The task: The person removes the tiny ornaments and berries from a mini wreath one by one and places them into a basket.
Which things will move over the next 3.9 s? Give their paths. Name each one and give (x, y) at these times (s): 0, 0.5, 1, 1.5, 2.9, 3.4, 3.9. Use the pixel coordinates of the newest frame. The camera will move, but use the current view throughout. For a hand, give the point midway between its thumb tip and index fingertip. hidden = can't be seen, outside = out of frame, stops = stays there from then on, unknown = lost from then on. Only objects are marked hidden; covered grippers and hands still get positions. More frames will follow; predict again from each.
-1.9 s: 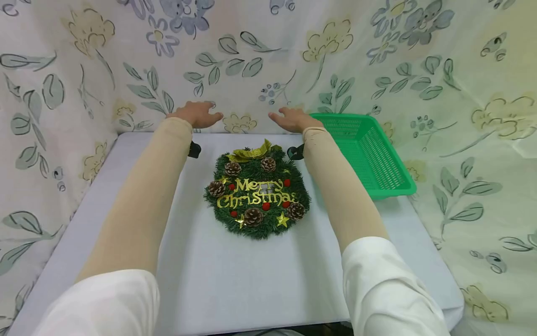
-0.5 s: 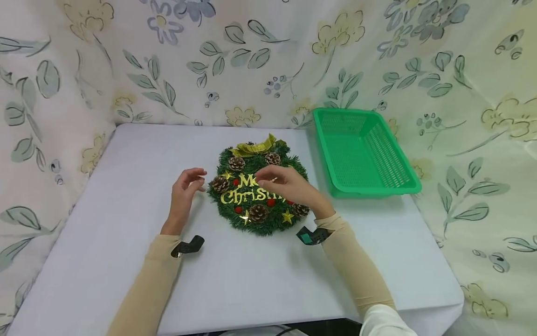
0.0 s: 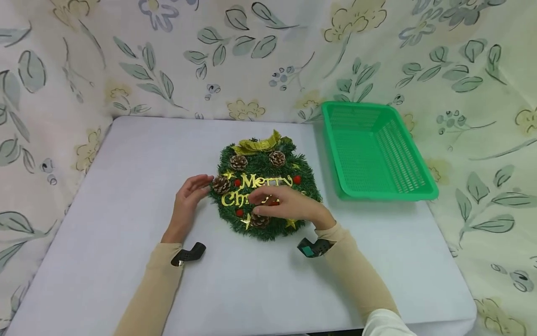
white-tipped pine cone: (259, 220) (259, 220) (261, 217) (260, 218) (260, 211) (260, 209) (262, 205)
right hand: (251, 206) (252, 218) (255, 221) (255, 220) (256, 212) (257, 208) (260, 205)

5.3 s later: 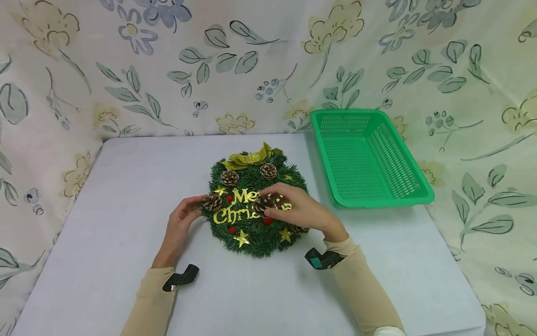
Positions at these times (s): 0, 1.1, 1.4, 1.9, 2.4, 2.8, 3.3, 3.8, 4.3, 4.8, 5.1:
white-tipped pine cone: (266, 203) (274, 195) (278, 191) (287, 186) (296, 180) (303, 175) (313, 169) (321, 166) (330, 162) (339, 159) (342, 158)
right hand: (262, 204) (273, 195) (278, 191) (288, 185) (297, 180) (304, 175) (315, 170) (323, 165) (332, 159) (341, 155) (344, 154)

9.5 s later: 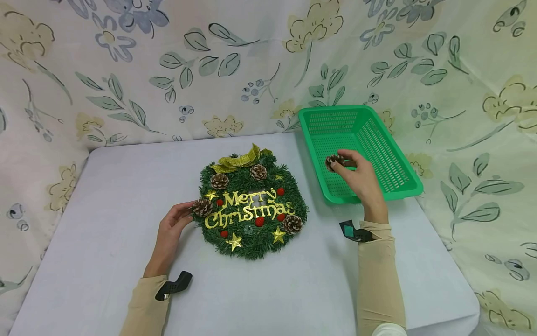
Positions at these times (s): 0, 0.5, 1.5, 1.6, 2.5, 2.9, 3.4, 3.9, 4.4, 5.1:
white-tipped pine cone: (334, 162) (333, 165) (335, 189) stops
right hand: (337, 157) (335, 158) (332, 155) (331, 155) (313, 163) (302, 178) (297, 191) (291, 204) (288, 212) (287, 218)

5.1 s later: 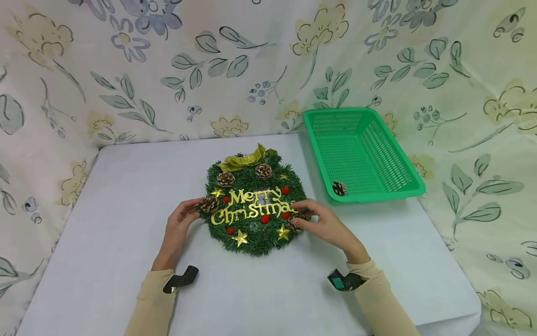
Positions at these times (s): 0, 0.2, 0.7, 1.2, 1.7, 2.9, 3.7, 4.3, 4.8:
white-tipped pine cone: (298, 221) (298, 221) (297, 222) (298, 222) (298, 222) (295, 215) (285, 205) (280, 196) (280, 187)
right hand: (292, 215) (293, 215) (294, 219) (293, 221) (293, 222) (290, 213) (282, 202) (277, 195) (279, 186)

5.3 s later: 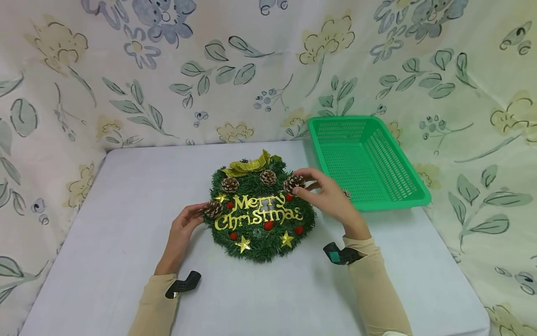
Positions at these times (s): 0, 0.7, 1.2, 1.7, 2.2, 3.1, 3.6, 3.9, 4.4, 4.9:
white-tipped pine cone: (294, 185) (312, 175) (321, 171) (329, 169) (333, 168) (339, 167) (341, 167) stops
right hand: (294, 183) (312, 172) (321, 168) (330, 165) (333, 163) (339, 163) (342, 163) stops

